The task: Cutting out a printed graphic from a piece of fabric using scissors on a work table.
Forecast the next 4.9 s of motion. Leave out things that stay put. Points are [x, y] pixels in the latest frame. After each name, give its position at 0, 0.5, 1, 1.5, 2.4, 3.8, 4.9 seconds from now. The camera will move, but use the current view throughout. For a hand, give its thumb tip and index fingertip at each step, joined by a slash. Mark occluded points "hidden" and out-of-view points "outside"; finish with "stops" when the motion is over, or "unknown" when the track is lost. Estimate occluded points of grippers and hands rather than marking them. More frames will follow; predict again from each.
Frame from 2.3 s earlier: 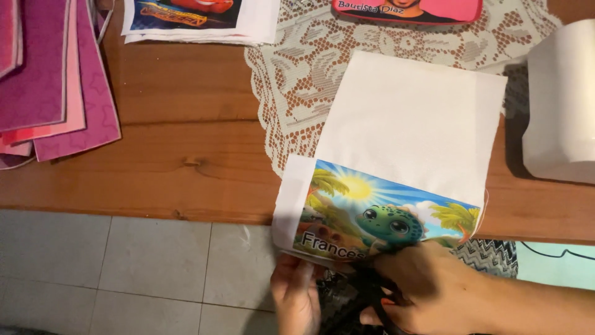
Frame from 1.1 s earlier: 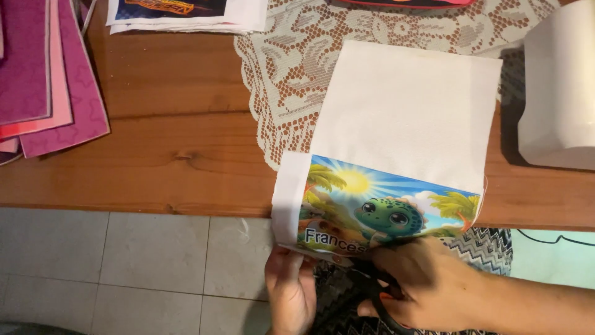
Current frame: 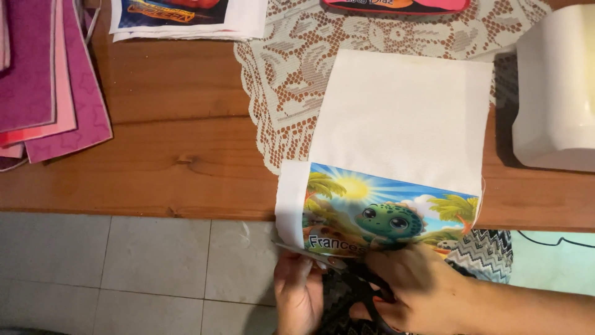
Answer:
white fabric with dinosaur print: [392, 164] [391, 165] [389, 167] [389, 170] [340, 146] [329, 136] [331, 135]
black and red handled scissors: [346, 269] [339, 267] [335, 263] [332, 267] [306, 116] [416, 268] [402, 270]
left hand: [310, 253]/[314, 243] [311, 257]/[317, 255] [313, 261]/[318, 256] [307, 267]/[305, 238] [278, 232]/[293, 226] [339, 241]/[342, 251] [353, 249]/[354, 259]
right hand: [346, 317]/[384, 303] [345, 309]/[366, 288] [343, 297]/[375, 287] [342, 315]/[366, 289] [345, 120]/[341, 101] [433, 310]/[456, 287] [409, 306]/[442, 293]

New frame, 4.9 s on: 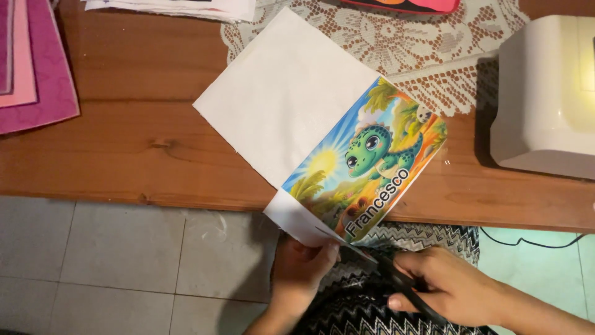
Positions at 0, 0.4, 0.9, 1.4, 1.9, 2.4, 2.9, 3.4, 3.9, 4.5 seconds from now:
white fabric with dinosaur print: [318, 128] [320, 131] [322, 134] [324, 137] [323, 138] [319, 143] [319, 145] [320, 150] [323, 153] [326, 156]
left hand: [334, 244]/[335, 253] [342, 248]/[341, 255] [350, 250]/[352, 248] [357, 253]/[358, 232] [351, 256]/[354, 248] [324, 246]/[324, 238] [326, 252]/[328, 234] [331, 252]/[327, 256] [309, 241]/[307, 243] [318, 243]/[320, 240]
right hand: [387, 300]/[418, 288] [395, 306]/[424, 300] [388, 307]/[422, 295] [382, 306]/[416, 291] [380, 298]/[411, 291] [379, 305]/[414, 295] [380, 302]/[417, 291] [378, 296]/[409, 286] [380, 298]/[413, 289] [380, 302]/[415, 286]

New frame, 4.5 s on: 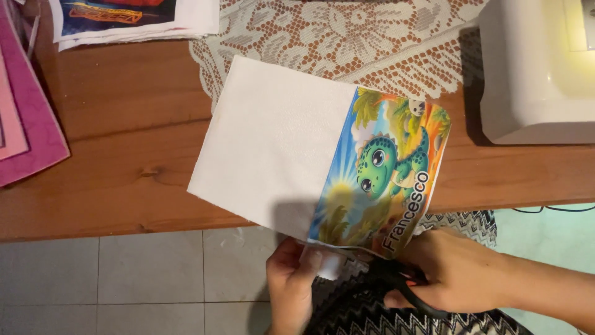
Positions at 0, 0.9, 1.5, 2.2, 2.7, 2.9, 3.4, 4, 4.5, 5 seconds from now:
white fabric with dinosaur print: [314, 158] [320, 160] [319, 161] [325, 161] [326, 162] stops
black and red handled scissors: [374, 266] [372, 263] [367, 261] [361, 262] [357, 261] [359, 261] [355, 260] stops
left hand: [317, 248]/[320, 243] [321, 249]/[323, 252] [325, 254]/[331, 251] [321, 255]/[324, 256] [331, 258]/[331, 263] [329, 259]/[339, 254] [305, 253]/[306, 257] [310, 252]/[310, 259] [292, 247]/[297, 250] [293, 249]/[295, 257]
right hand: [387, 300]/[423, 279] [381, 294]/[422, 280] [376, 293]/[415, 277] [371, 296]/[409, 278] [367, 299]/[402, 278] [370, 295]/[404, 280] [367, 296]/[399, 281] [360, 298]/[396, 278] [359, 294]/[396, 278] [364, 295]/[395, 276]

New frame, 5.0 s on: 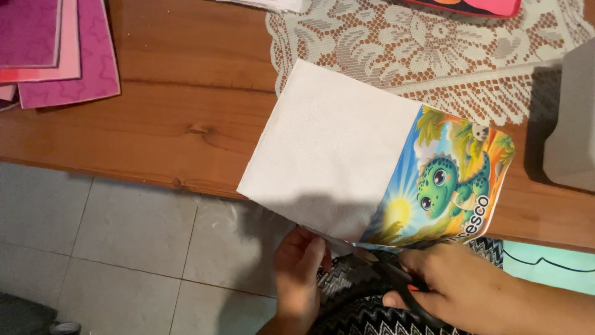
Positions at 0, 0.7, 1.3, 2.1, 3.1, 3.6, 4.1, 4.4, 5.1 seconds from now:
black and red handled scissors: [379, 263] [374, 263] [367, 259] [368, 261] [351, 258] [351, 258] [351, 257] [351, 257] [333, 253]
left hand: [321, 240]/[323, 248] [322, 243]/[318, 254] [323, 248]/[321, 260] [308, 238]/[311, 244] [310, 250]/[306, 260] [295, 238]/[294, 250] [271, 238]/[285, 239] [292, 236]/[297, 243] [294, 241]/[289, 254]
right hand: [387, 299]/[420, 288] [381, 295]/[421, 286] [372, 292]/[414, 285] [372, 295]/[409, 284] [356, 293]/[397, 280] [354, 293]/[392, 279] [356, 292]/[393, 279] [356, 293]/[392, 278] [338, 288]/[386, 278]

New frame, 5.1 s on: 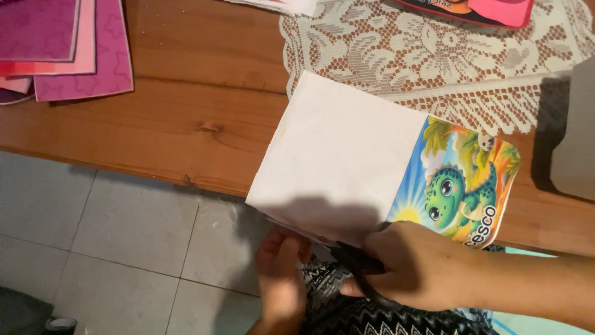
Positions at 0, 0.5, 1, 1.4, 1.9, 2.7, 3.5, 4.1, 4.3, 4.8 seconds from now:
black and red handled scissors: [339, 253] [330, 251] [335, 251] [329, 249] [328, 248] [312, 248] [320, 249] [305, 244] [302, 241] [309, 278]
left hand: [300, 240]/[295, 253] [300, 245]/[300, 250] [281, 232]/[279, 242] [282, 237]/[279, 247] [280, 231]/[278, 230] [275, 229]/[287, 244] [264, 229]/[269, 218] [263, 228]/[270, 228] [264, 230]/[270, 227] [277, 243]/[255, 212]
right hand: [344, 288]/[392, 279] [336, 287]/[379, 280] [335, 286]/[382, 279] [334, 283]/[376, 276] [333, 278]/[369, 272] [311, 279]/[363, 290] [320, 282]/[365, 288] [303, 275]/[355, 287] [298, 270]/[347, 287] [332, 309]/[355, 267]

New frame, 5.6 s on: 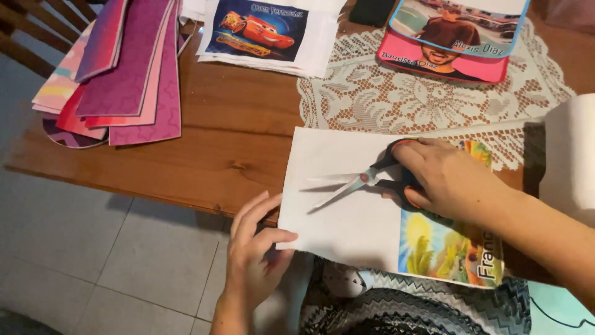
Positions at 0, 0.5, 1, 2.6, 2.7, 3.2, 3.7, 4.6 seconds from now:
white fabric with dinosaur print: [389, 207] [394, 210] [401, 203] [394, 211] [390, 207] [383, 204] [374, 167] [398, 184]
black and red handled scissors: [372, 175] [391, 204] [380, 238] [433, 285] [405, 255] [363, 192] [374, 131] [416, 184]
left hand: [287, 239]/[291, 241] [325, 232]/[325, 226] [334, 230]/[334, 228] [304, 235]/[308, 229] [290, 243]/[294, 232] [375, 296]/[388, 284] [274, 273]/[272, 256] [360, 255]/[362, 257]
right hand: [407, 194]/[400, 160] [396, 255]/[429, 238] [395, 283]/[423, 251] [429, 306]/[446, 305] [452, 283]/[454, 254] [384, 219]/[377, 171] [380, 166]/[405, 128] [435, 221]/[461, 197]

